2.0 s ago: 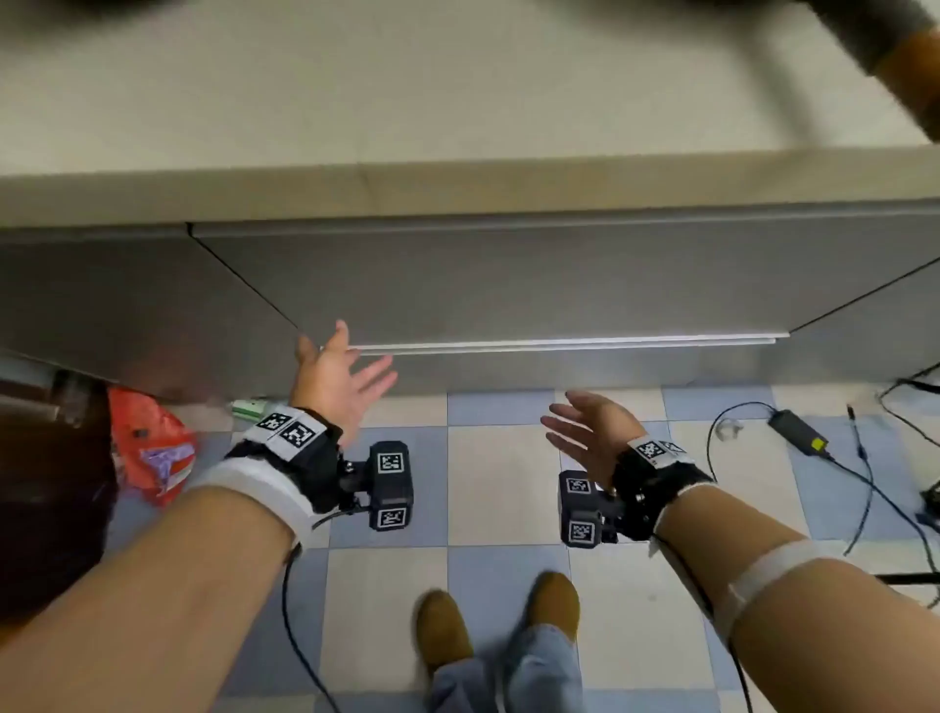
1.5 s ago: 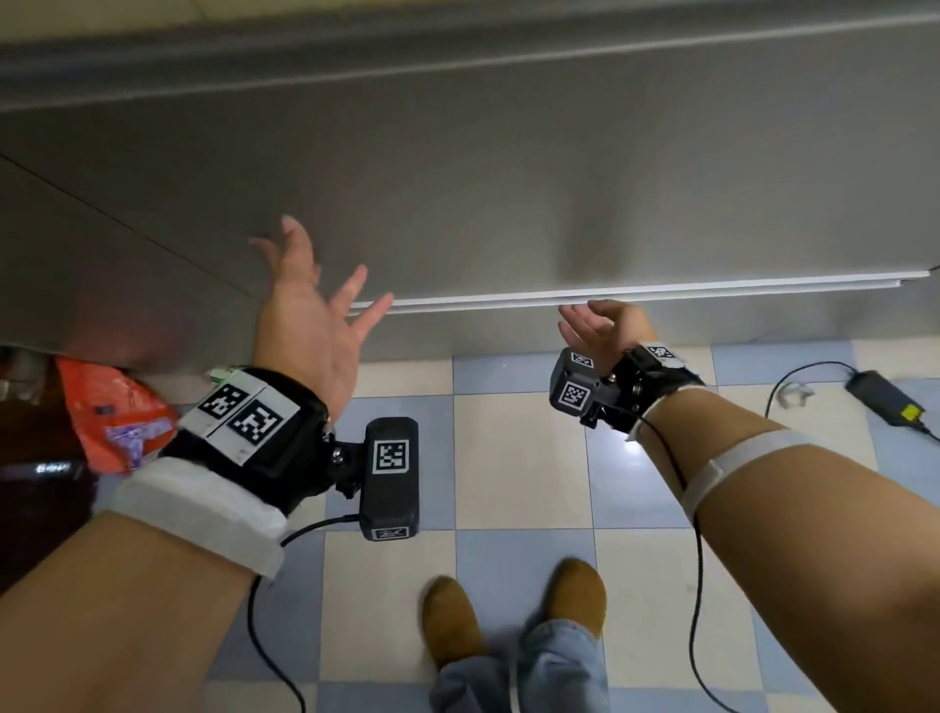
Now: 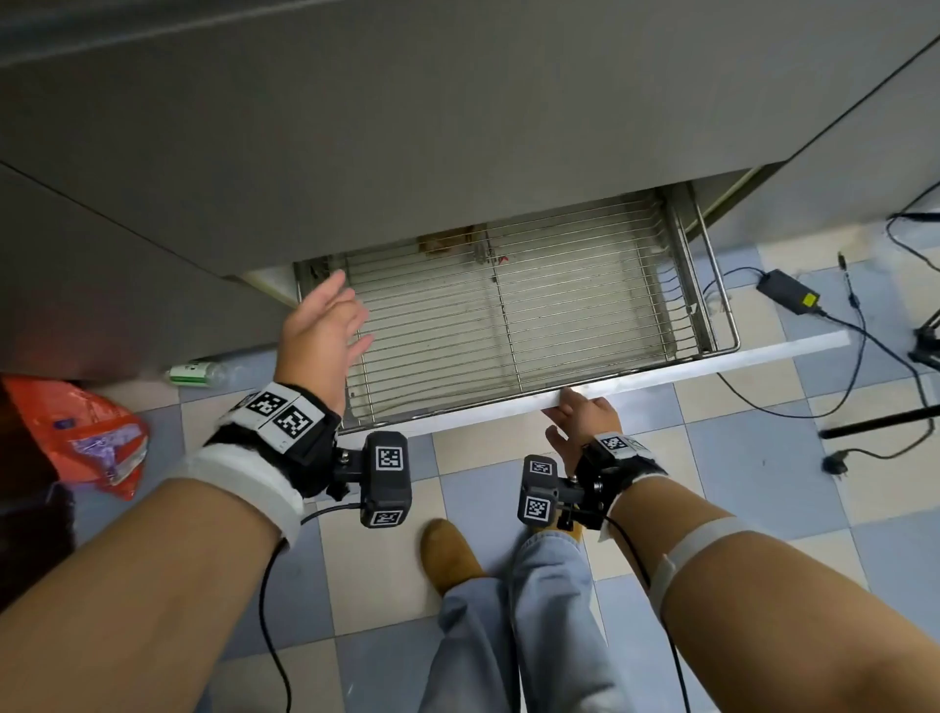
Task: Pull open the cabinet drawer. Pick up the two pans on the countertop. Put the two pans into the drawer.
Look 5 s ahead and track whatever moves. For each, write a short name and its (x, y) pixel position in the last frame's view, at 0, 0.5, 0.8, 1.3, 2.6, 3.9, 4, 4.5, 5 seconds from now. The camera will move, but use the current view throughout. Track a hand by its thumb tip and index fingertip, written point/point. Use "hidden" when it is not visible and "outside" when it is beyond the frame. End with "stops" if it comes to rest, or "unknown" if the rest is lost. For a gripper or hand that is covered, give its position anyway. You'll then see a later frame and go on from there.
grey cabinet drawer with wire rack: (536, 331) (491, 355) stops
steel wok with black handle: hidden hidden hidden hidden hidden hidden hidden outside (595, 368)
left hand: (354, 313)/(338, 278) (368, 378)/(380, 359) outside/(167, 12) unknown
right hand: (559, 393)/(568, 392) (559, 390)/(555, 390) (583, 163)/(553, 165) unknown

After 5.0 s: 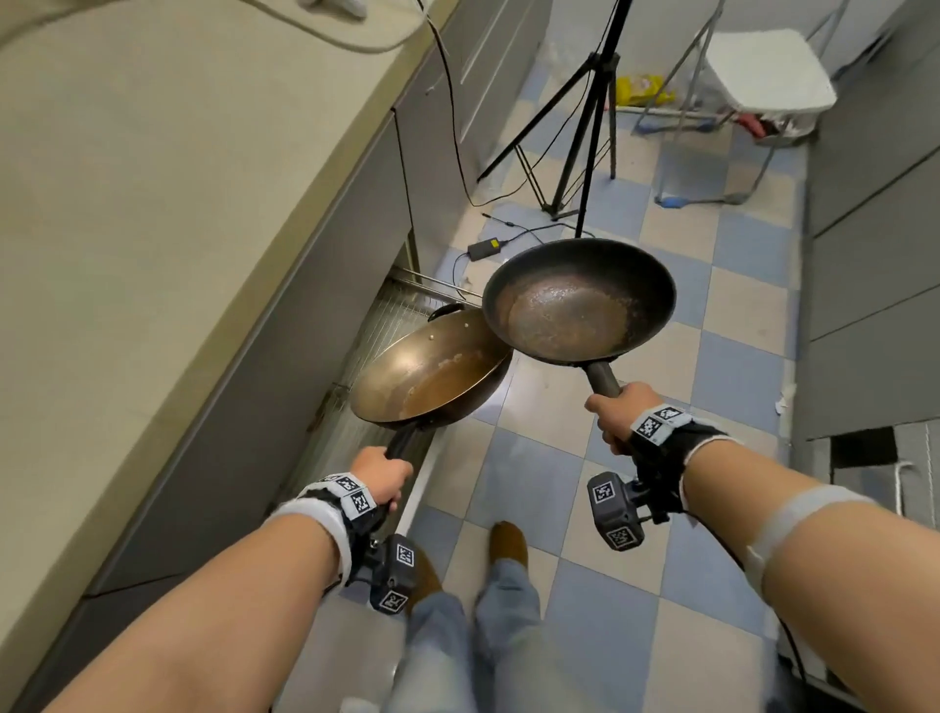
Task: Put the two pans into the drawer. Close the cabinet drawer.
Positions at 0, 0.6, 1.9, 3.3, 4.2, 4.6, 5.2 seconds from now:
grey cabinet drawer with wire rack: (389, 419) (389, 419) (389, 419) (389, 419) (404, 389) (371, 380) (348, 371)
steel wok with black handle: (432, 369) (371, 372) (373, 374) (370, 363) (370, 363) (370, 363) hidden
black pan with orange wooden handle: (579, 301) (460, 299) (383, 355) (367, 350) (367, 350) (367, 350) hidden
left hand: (404, 477)/(399, 477) (370, 469)/(370, 470) (356, 449)/(348, 439) (373, 462)/(381, 468) (371, 497)/(387, 496) (323, 485)/(342, 479) (306, 447)/(297, 451)
right hand: (591, 405)/(600, 419) (503, 371)/(516, 381) (374, 414)/(387, 427) (449, 384)/(450, 386) (435, 341)/(444, 351) (402, 332)/(400, 338) (371, 328)/(360, 328)

